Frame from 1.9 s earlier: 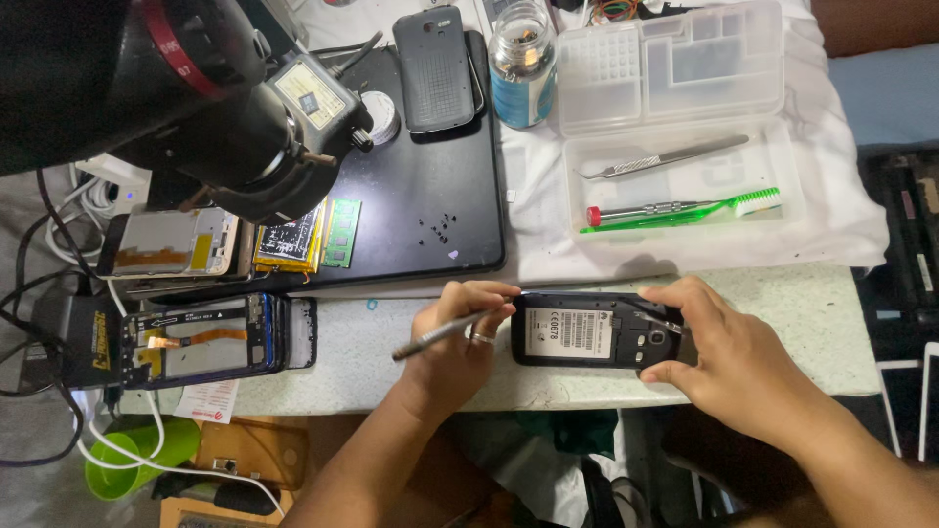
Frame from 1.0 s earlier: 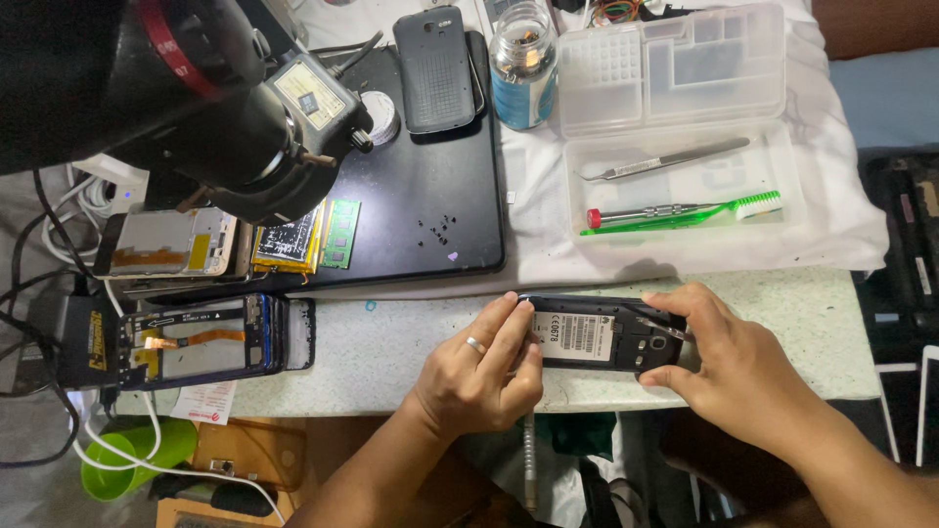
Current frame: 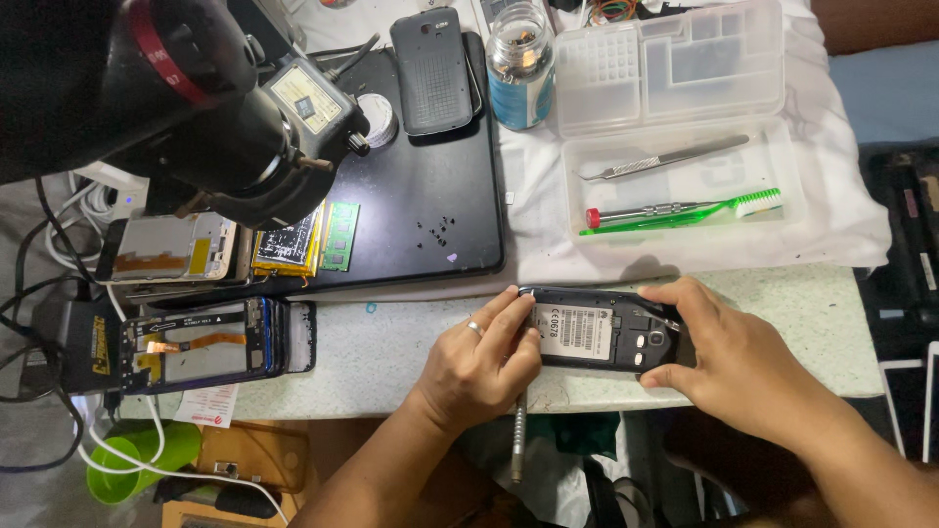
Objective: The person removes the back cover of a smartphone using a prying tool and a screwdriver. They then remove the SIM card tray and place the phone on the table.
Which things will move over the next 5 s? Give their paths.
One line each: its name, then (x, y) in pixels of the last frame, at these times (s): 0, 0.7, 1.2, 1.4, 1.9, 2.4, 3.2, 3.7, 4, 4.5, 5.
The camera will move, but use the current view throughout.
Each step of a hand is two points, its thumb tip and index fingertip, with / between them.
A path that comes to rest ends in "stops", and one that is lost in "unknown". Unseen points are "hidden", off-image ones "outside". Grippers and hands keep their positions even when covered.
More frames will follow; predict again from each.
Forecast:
black smartphone with white label: (599, 329) (596, 335) (598, 350) (597, 352) (597, 356) (582, 334) (572, 330) stops
silver craft knife: (521, 403) (456, 434) (482, 453) (467, 436) (452, 375) (441, 356) (390, 327) (411, 337) (401, 336) (419, 325) (460, 294)
thin metal prying tool: (668, 323) (671, 333) (663, 361) (654, 372) (667, 373) (654, 343) (810, 287) (815, 260) (721, 222) (678, 208) (706, 218)
left hand: (527, 336)/(525, 336) (511, 356)/(497, 355) (554, 386)/(541, 380) (550, 383)/(536, 381) (541, 365)/(520, 357) (528, 339)/(508, 330) (459, 335)/(440, 322) (471, 338)/(471, 327) (452, 331)/(454, 329) (471, 329)/(474, 322) (473, 330)/(477, 319)
right hand: (636, 381)/(650, 289) (641, 367)/(658, 301) (638, 364)/(650, 329) (639, 367)/(648, 335) (643, 363)/(665, 337) (626, 345)/(663, 292) (780, 252)/(774, 289) (765, 223)/(776, 268) (716, 193)/(679, 215) (666, 193)/(623, 227) (670, 208)/(648, 217)

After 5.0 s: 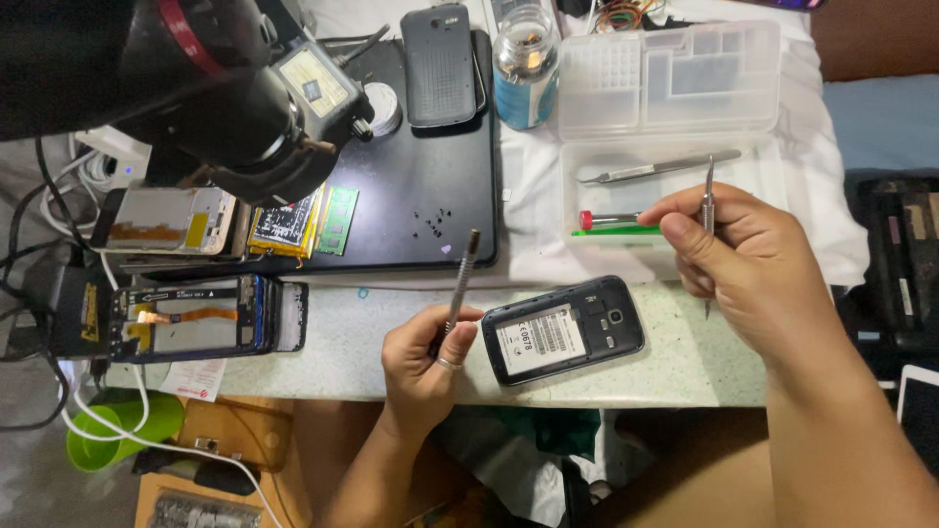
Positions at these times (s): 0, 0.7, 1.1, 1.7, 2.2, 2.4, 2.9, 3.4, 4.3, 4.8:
silver craft knife: (459, 290) (383, 228) (383, 180) (385, 200) stops
thin metal prying tool: (707, 232) (689, 230) (639, 253) (547, 308) (509, 354) (535, 359) (560, 349) (560, 348) (549, 339) hidden
left hand: (470, 326)/(474, 316) (395, 248)/(368, 232) (389, 207)/(376, 210) (518, 352)/(520, 311) (527, 354)/(535, 343) (542, 366)/(546, 350) (543, 380)/(561, 359) (527, 378)/(550, 360) (525, 372)/(530, 351) (529, 361)/(535, 349)
right hand: (672, 219)/(651, 227) (681, 215)/(637, 199) (628, 232)/(647, 135) (590, 288)/(621, 273) (625, 369)/(619, 293) (621, 376)/(607, 288) (616, 372)/(599, 283) stops

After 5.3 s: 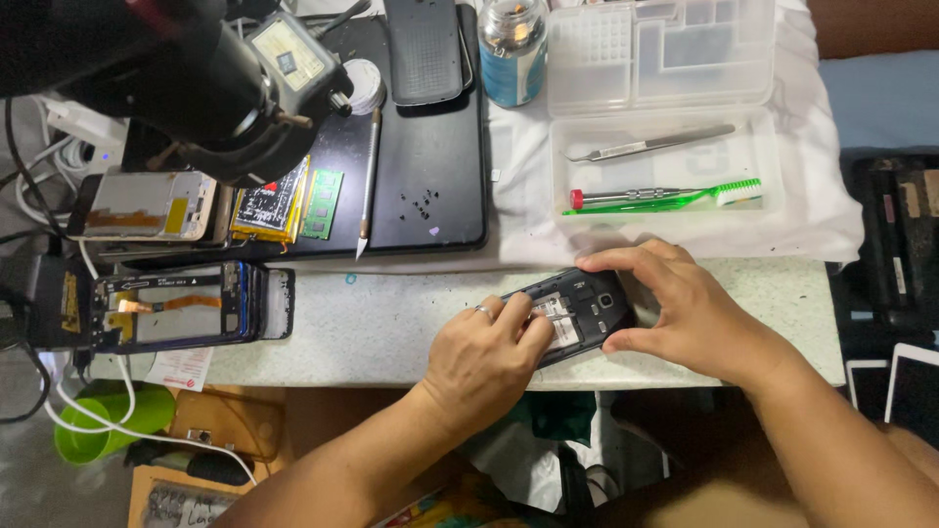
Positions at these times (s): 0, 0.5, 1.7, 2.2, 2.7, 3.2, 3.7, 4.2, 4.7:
black smartphone with white label: (555, 317) (556, 317) (549, 306) (530, 310) (531, 308) (531, 305) (532, 309) (537, 309) (526, 314)
thin metal prying tool: hidden hidden hidden (498, 305) (500, 296) (503, 291) (508, 298) (513, 294) (501, 305)
left hand: (531, 344)/(531, 335) (544, 340)/(536, 331) (482, 350)/(489, 331) (471, 340)/(481, 321) (489, 327)/(486, 325) (490, 319)/(483, 320) (495, 323)/(494, 311) (499, 315)/(485, 323) (461, 362)/(480, 313)
right hand: (607, 353)/(587, 264) (608, 352)/(589, 266) (588, 358)/(572, 262) (550, 361)/(553, 269) stops

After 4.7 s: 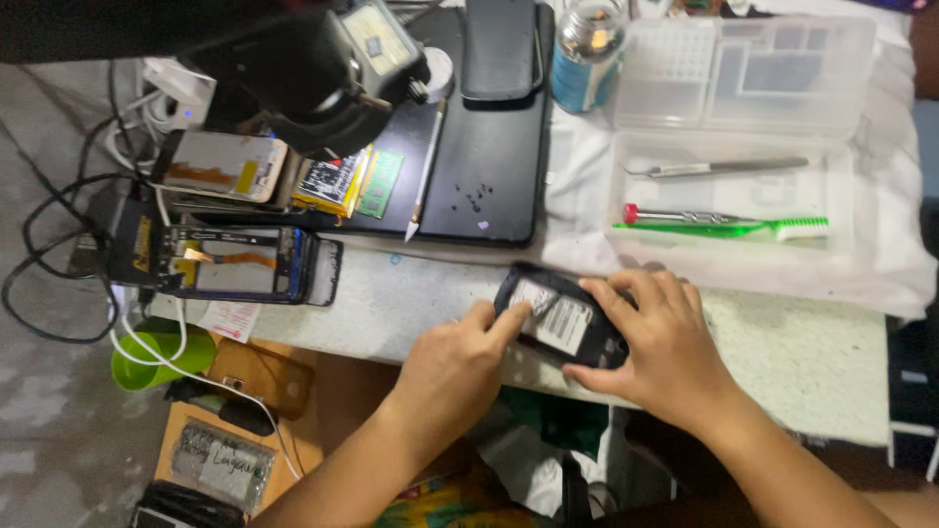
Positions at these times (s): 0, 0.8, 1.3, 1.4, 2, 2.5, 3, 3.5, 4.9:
black smartphone with white label: (559, 318) (541, 337) (532, 350) (532, 354) (532, 353) (534, 350) (534, 348) (537, 346) (535, 363)
thin metal prying tool: (534, 305) (526, 336) (519, 365) (519, 366) (481, 355) (494, 324) (498, 322) (501, 321) (504, 355)
left hand: (486, 355)/(512, 309) (511, 378)/(512, 351) (516, 384)/(500, 388) (520, 387)/(504, 391) (476, 383)/(462, 383) (459, 365)/(464, 347) (470, 359)/(480, 339) (483, 359)/(490, 336) (497, 381)/(492, 360)
right hand: (571, 374)/(591, 284) (560, 390)/(574, 302) (553, 404)/(557, 310) (551, 405)/(557, 311) (551, 401)/(556, 311) (555, 403)/(548, 310) (556, 406)/(550, 308) (556, 406)/(554, 306) (560, 418)/(543, 319)

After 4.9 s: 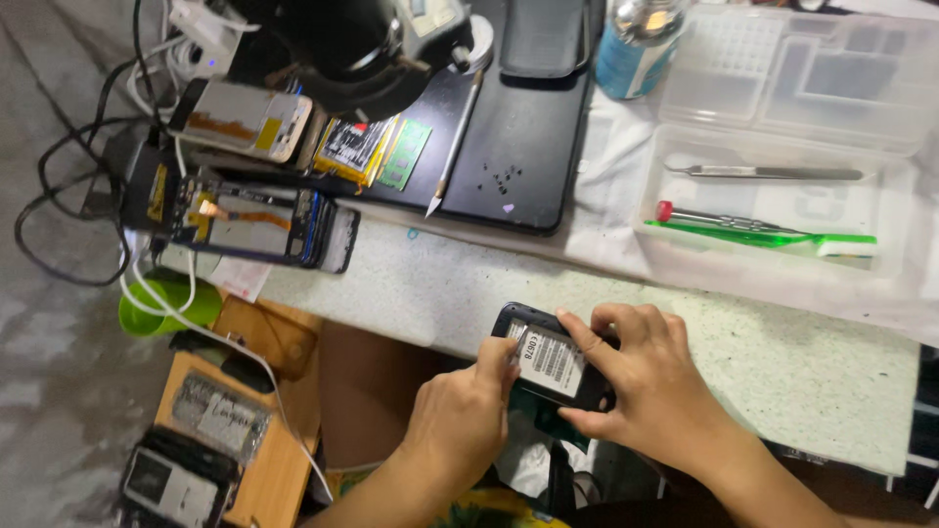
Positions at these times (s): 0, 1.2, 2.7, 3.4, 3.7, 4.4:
black smartphone with white label: (550, 358) (552, 359) (556, 354) (557, 353) (561, 347) (559, 338)
thin metal prying tool: (518, 346) hidden hidden (535, 329) hidden hidden
left hand: (508, 372)/(506, 350) (495, 355)/(502, 346) (505, 360)/(521, 338) (519, 357)/(518, 348) (531, 355)/(540, 332) (529, 349)/(532, 330)
right hand: (569, 416)/(563, 314) (576, 419)/(563, 315) (575, 415)/(565, 312) (577, 414)/(569, 311) (578, 412)/(572, 309) (577, 395)/(580, 298)

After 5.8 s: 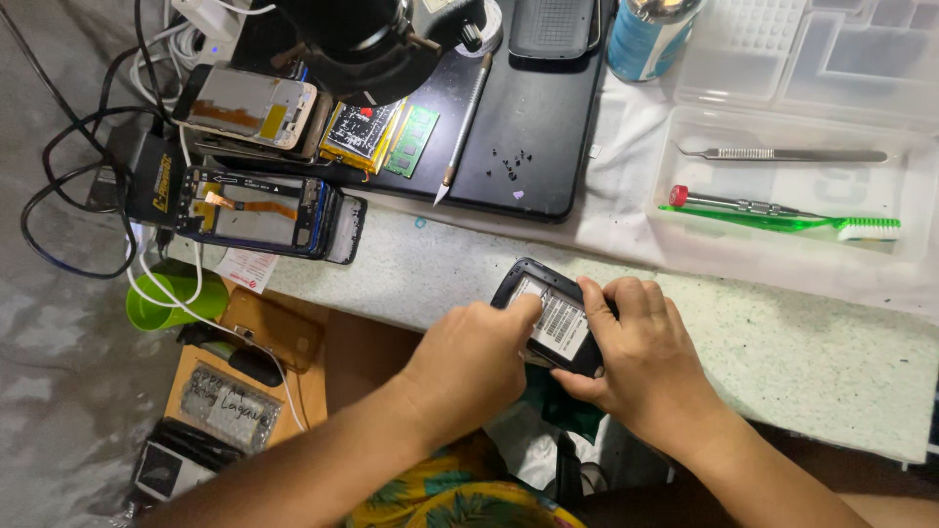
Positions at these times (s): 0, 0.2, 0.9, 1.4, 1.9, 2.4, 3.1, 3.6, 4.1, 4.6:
black smartphone with white label: (552, 318) (559, 316) (564, 313) (559, 296) (566, 303) (574, 307) stops
thin metal prying tool: hidden hidden hidden (531, 288) (528, 280) (530, 272) (549, 274) (551, 270) stops
left hand: (518, 336)/(525, 324) (516, 337)/(523, 322) (533, 332)/(538, 306) (518, 318)/(505, 316) (519, 302)/(504, 310) (513, 289)/(516, 283) (539, 308)/(535, 303) (530, 288)/(538, 272) (522, 303)/(529, 282) (528, 292)/(535, 270)
right hand: (565, 378)/(584, 280) (566, 377)/(589, 280) (567, 375)/(593, 269) (557, 351)/(603, 264) (563, 358)/(602, 257) (583, 368)/(592, 250) (580, 365)/(598, 245) stops

